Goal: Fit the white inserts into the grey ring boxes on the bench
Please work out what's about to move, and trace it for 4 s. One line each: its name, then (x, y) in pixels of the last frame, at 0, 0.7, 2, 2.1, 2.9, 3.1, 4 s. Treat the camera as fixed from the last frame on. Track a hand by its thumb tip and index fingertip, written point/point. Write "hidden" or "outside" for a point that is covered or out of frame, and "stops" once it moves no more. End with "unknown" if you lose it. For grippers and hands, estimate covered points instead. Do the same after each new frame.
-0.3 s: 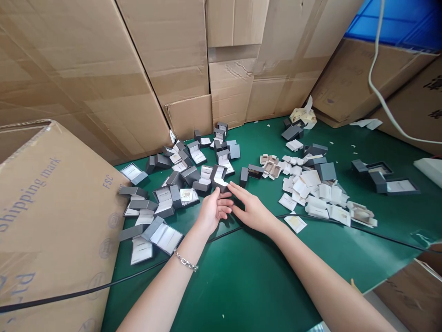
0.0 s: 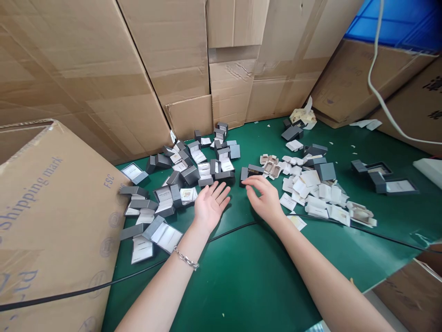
grey hinged ring box: (251, 172) (243, 178) (219, 190) (219, 190) (230, 195) stops
left hand: (209, 185)/(217, 181) (227, 192)/(232, 186) (213, 185)/(228, 187) (213, 185)/(228, 187) (224, 188)/(235, 192) (224, 188)/(234, 193) (222, 187)/(233, 186)
right hand: (249, 187)/(239, 184) (239, 190)/(233, 183) (272, 181)/(274, 178) (277, 177)/(280, 173) (238, 199)/(237, 197) (236, 196)/(234, 197) (237, 196)/(238, 200)

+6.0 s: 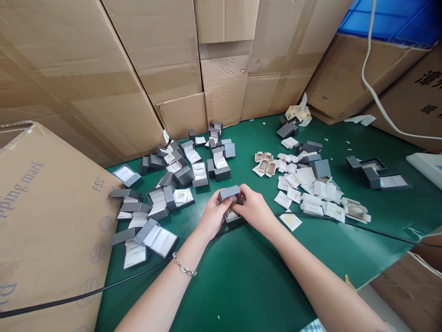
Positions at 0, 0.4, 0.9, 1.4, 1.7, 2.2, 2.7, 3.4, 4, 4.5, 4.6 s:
grey hinged ring box: (231, 203) (227, 205) (218, 200) (218, 198) (223, 195) (224, 197) (223, 198) (224, 198) (223, 191) (228, 196) (227, 194)
white ring cushion insert: (264, 165) (264, 165) (264, 165) (264, 167) (265, 168) (265, 166) (233, 187) (222, 194) (227, 188) (234, 182) (235, 182)
left hand: (234, 195)/(232, 191) (233, 196)/(227, 198) (219, 189)/(219, 189) (221, 192)/(221, 189) (222, 197)/(221, 186) (223, 197)/(224, 187) (224, 195)/(223, 186) (229, 193)/(227, 187) (222, 190)/(220, 180) (217, 186)/(227, 186) (216, 185)/(228, 188)
right hand: (235, 204)/(239, 201) (231, 207)/(237, 201) (252, 178)/(249, 183) (256, 176)/(259, 163) (260, 175)/(260, 167) (262, 172)/(261, 174) (240, 190)/(242, 186) (231, 199)/(220, 190) (231, 189)/(234, 187) (240, 188)/(236, 181) (239, 189)/(232, 180)

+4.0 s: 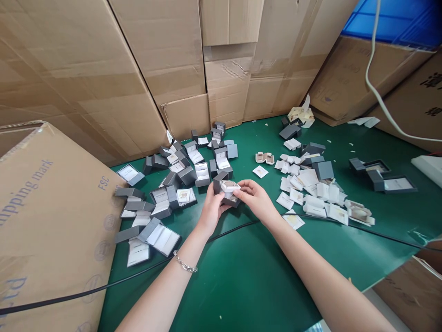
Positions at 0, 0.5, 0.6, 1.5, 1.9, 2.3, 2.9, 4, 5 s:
grey hinged ring box: (225, 191) (231, 196) (229, 195) (236, 202) stops
white ring cushion insert: (230, 188) (237, 182) (238, 182) (240, 194) (248, 186) (241, 190) (240, 191) stops
left hand: (225, 190)/(223, 180) (220, 186)/(229, 187) (218, 185)/(230, 188) (229, 191)/(238, 196) (224, 188)/(235, 192) (225, 193)/(238, 193) (226, 192)/(235, 190) stops
right hand: (234, 190)/(236, 187) (243, 188)/(239, 181) (242, 189)/(235, 180) (243, 201)/(234, 181) (245, 196)/(243, 179) (241, 198)/(239, 181) (242, 200)/(240, 183) (242, 202)/(238, 187) (239, 198)/(240, 189)

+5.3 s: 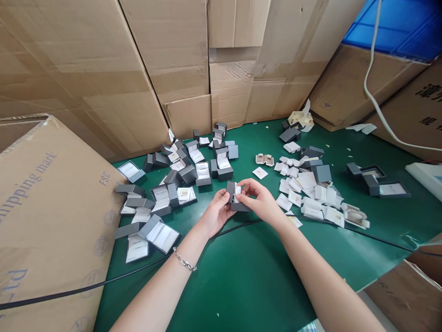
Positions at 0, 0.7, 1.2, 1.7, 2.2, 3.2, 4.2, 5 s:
left hand: (229, 191)/(232, 190) (237, 200)/(231, 186) (234, 197)/(233, 188) (236, 198)/(232, 187) (229, 193)/(229, 185) (224, 188)/(228, 181) (239, 207)/(237, 192) (240, 205)/(235, 192)
right hand: (238, 195)/(237, 189) (238, 194)/(243, 190) (240, 188)/(238, 189) (241, 190)/(240, 190) (236, 196)/(234, 189) (238, 194)/(232, 193) (235, 197)/(231, 187) (234, 206)/(230, 190)

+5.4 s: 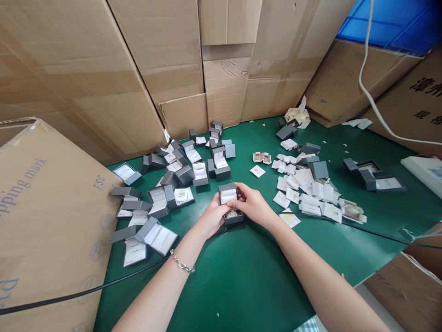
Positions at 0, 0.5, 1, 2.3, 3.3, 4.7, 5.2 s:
grey hinged ring box: (231, 204) (225, 194) (234, 194) (230, 199) (228, 199) (218, 190) (225, 192)
white ring cushion insert: (229, 196) (224, 193) (228, 202) (226, 209) (225, 210) (219, 194) (225, 195)
flat white square lid insert: (258, 171) (258, 171) (258, 171) (258, 171) (258, 171) (251, 183) (236, 187)
left hand: (237, 204)/(233, 191) (232, 198)/(219, 185) (220, 187)/(229, 189) (217, 187)/(236, 197) (214, 187)/(229, 191) (207, 185)/(227, 190) (215, 186)/(231, 190)
right hand: (230, 202)/(228, 188) (231, 200)/(230, 176) (244, 194)/(236, 183) (228, 200)/(221, 201) (226, 199)/(221, 200) (253, 183)/(248, 185) (240, 190)/(232, 189)

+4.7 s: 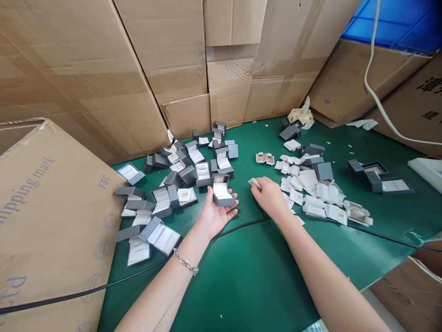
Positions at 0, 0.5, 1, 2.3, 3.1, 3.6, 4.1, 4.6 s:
grey hinged ring box: (222, 191) (229, 193) (233, 196) (239, 202) (237, 177) (221, 171) stops
white ring cushion insert: (222, 195) (229, 196) (233, 199) (238, 212) (233, 182) (218, 175) stops
flat white square lid insert: (254, 184) (240, 188) (238, 187) (240, 192) hidden hidden hidden hidden
dark grey ring box: (323, 172) (323, 172) (323, 172) (323, 172) (323, 172) (323, 172) (326, 165) (275, 179)
left hand: (210, 185)/(230, 190) (218, 186)/(234, 190) (222, 187)/(239, 193) (230, 191)/(247, 202) (242, 200)/(241, 211) (242, 202)/(242, 211) (241, 202)/(243, 208) (240, 201)/(236, 186)
right hand: (256, 184)/(251, 186) (243, 191)/(236, 190) (241, 192)/(237, 191) (248, 191)/(246, 192) (243, 177)/(244, 172) (270, 158)/(275, 146) (316, 164)/(327, 159) (271, 171)/(285, 151)

